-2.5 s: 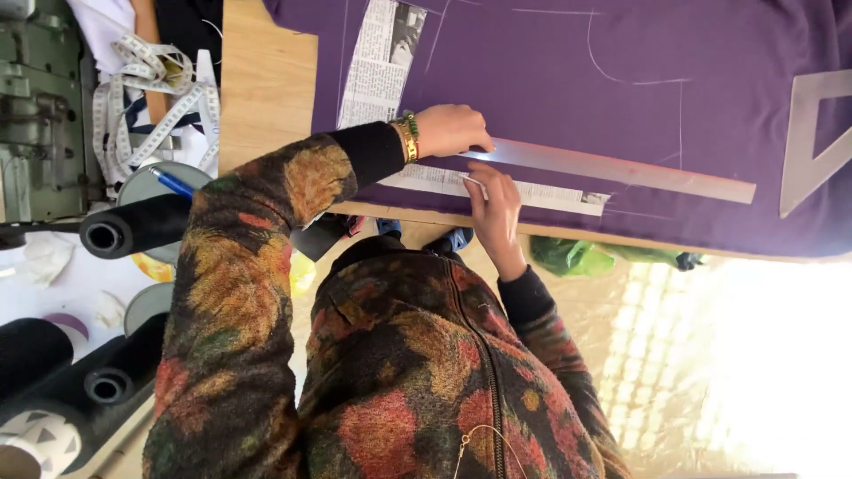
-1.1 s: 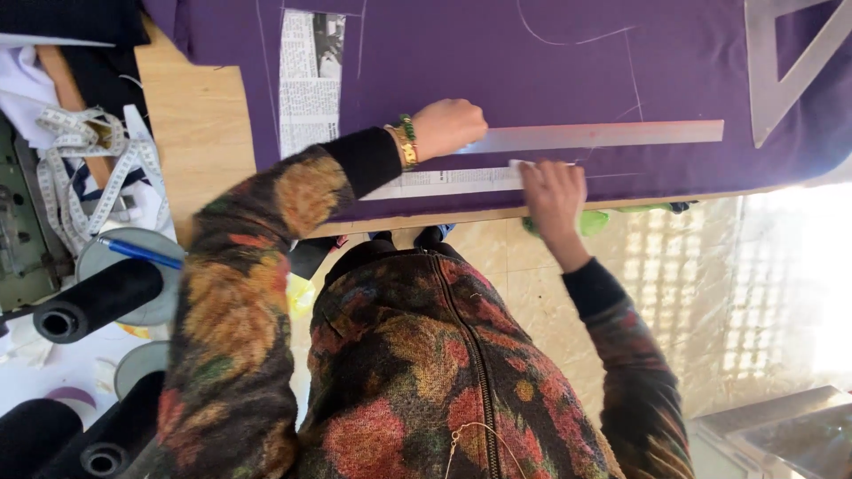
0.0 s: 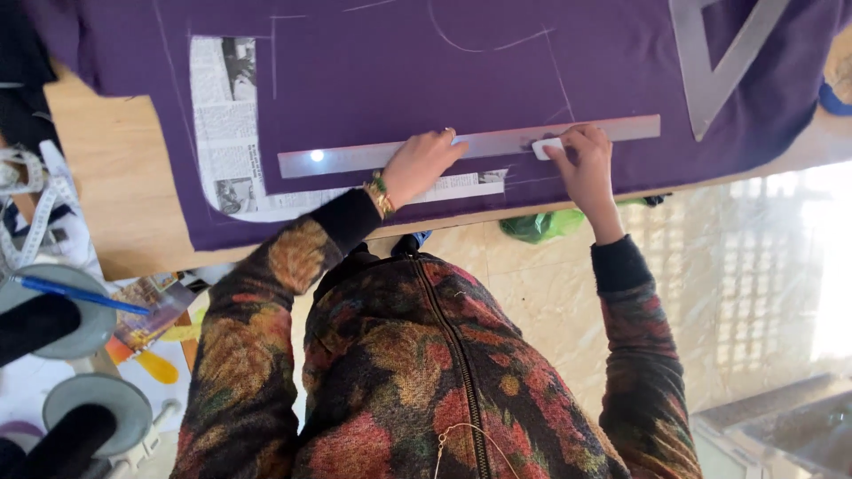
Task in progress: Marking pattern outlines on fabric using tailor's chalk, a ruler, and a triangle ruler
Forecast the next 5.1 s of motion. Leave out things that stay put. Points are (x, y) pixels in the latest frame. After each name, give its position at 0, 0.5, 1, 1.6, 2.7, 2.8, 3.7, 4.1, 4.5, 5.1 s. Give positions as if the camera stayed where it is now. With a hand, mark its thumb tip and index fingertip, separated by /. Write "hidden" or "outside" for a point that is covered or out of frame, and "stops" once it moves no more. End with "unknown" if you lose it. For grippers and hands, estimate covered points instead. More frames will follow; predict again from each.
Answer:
long straight ruler: (471, 145) (480, 142) (482, 142) (507, 92) (505, 121) (485, 136) (458, 159) stops
white tailor's chalk: (547, 148) (532, 142) (528, 139) (572, 142) (568, 143) (541, 144) (501, 157) (558, 141) (576, 140) (571, 145)
L-shaped newspaper pattern: (282, 206) (282, 206) (276, 208) (275, 167) hidden hidden hidden hidden hidden hidden
left hand: (449, 159)/(463, 152) (364, 206)/(355, 199) (246, 187)/(194, 171) (242, 134)/(242, 130) (302, 68)/(288, 41) (270, 108)/(258, 91) (277, 214)/(259, 186) (286, 217)/(256, 183) (287, 213)/(258, 179) (291, 210)/(262, 178)
right hand: (549, 147)/(562, 147) (532, 143)/(537, 136) (523, 141)/(530, 138) (574, 138)/(580, 144) (568, 140)/(576, 140) (543, 140)/(549, 144) (501, 155)/(506, 159) (559, 136)/(563, 142) (588, 143)/(585, 143) (581, 142)/(578, 143)

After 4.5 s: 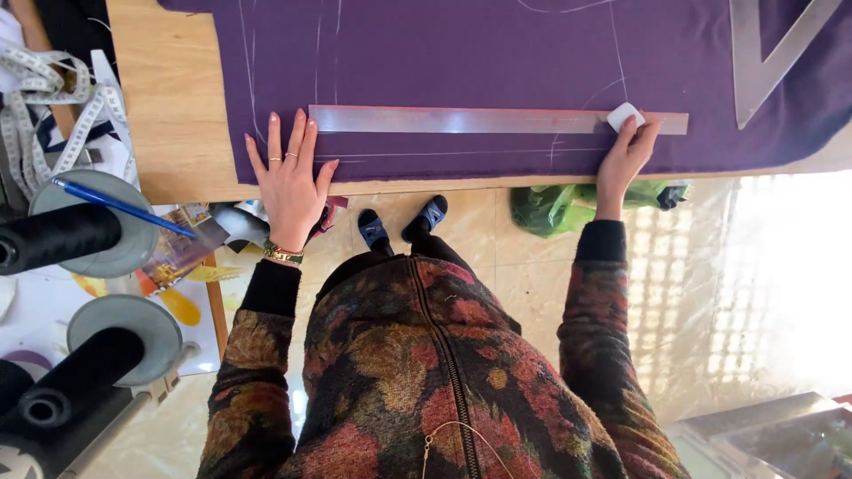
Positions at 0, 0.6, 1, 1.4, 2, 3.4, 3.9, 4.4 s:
left hand: (338, 157)/(314, 118) (343, 154)/(318, 117) (343, 155)/(318, 116) (321, 149)/(318, 121) (322, 148)/(320, 123) (322, 148)/(320, 125) (328, 136)/(321, 125) (350, 97)/(419, 109)

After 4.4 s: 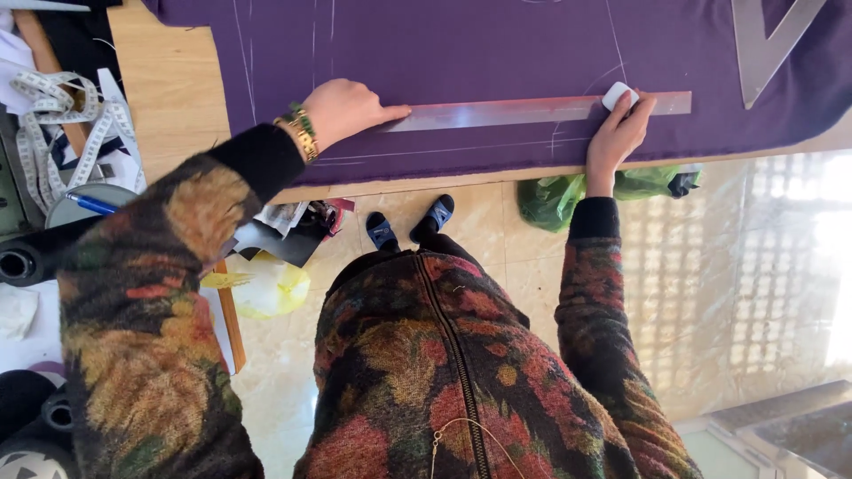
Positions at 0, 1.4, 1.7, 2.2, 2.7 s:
white tailor's chalk: (619, 96) (534, 127) (483, 140) (504, 136) (591, 127)
left hand: (338, 96)/(408, 104) (364, 87)/(421, 111) (461, 114)/(455, 122) (494, 115)/(520, 123) (475, 118)/(511, 113)
right hand: (633, 92)/(625, 103) (545, 134)/(528, 132) (486, 137)/(488, 144) (505, 136)/(508, 146) (597, 122)/(606, 132)

